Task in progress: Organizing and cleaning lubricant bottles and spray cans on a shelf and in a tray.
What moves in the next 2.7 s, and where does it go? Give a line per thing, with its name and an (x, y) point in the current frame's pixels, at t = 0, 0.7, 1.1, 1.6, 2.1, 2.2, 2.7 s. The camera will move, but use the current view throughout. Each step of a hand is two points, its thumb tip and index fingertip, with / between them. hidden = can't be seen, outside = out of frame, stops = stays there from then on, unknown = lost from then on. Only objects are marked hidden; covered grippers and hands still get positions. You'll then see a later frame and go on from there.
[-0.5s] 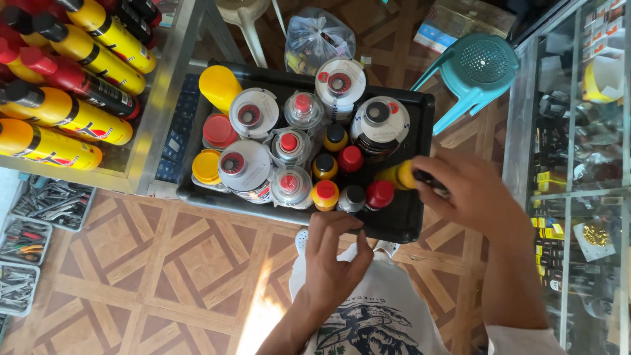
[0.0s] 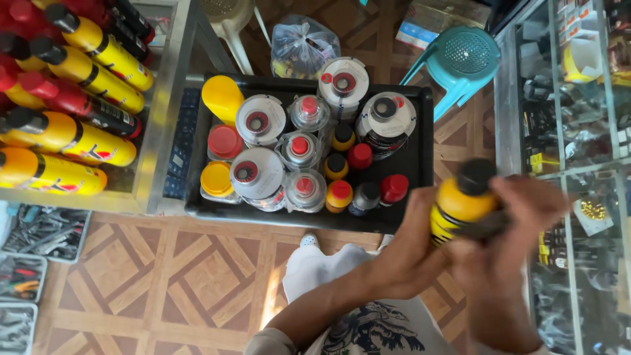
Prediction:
yellow bottle with black cap: (459, 207) (376, 213) (405, 242) (433, 243) (435, 227) (434, 237) (409, 239)
small dark cleaning rag: (483, 227) (376, 263) (417, 281) (457, 300) (453, 286) (446, 279) (414, 289)
left hand: (458, 251)/(451, 194) (381, 238)/(384, 201) (401, 260)/(398, 225) (438, 260)/(425, 221) (433, 241)/(427, 208) (433, 245)/(427, 207) (409, 244)/(401, 205)
right hand: (462, 227)/(495, 190) (362, 298)/(396, 223) (392, 314)/(437, 238) (445, 337)/(466, 256) (434, 324)/(460, 243) (427, 311)/(461, 235) (397, 314)/(430, 239)

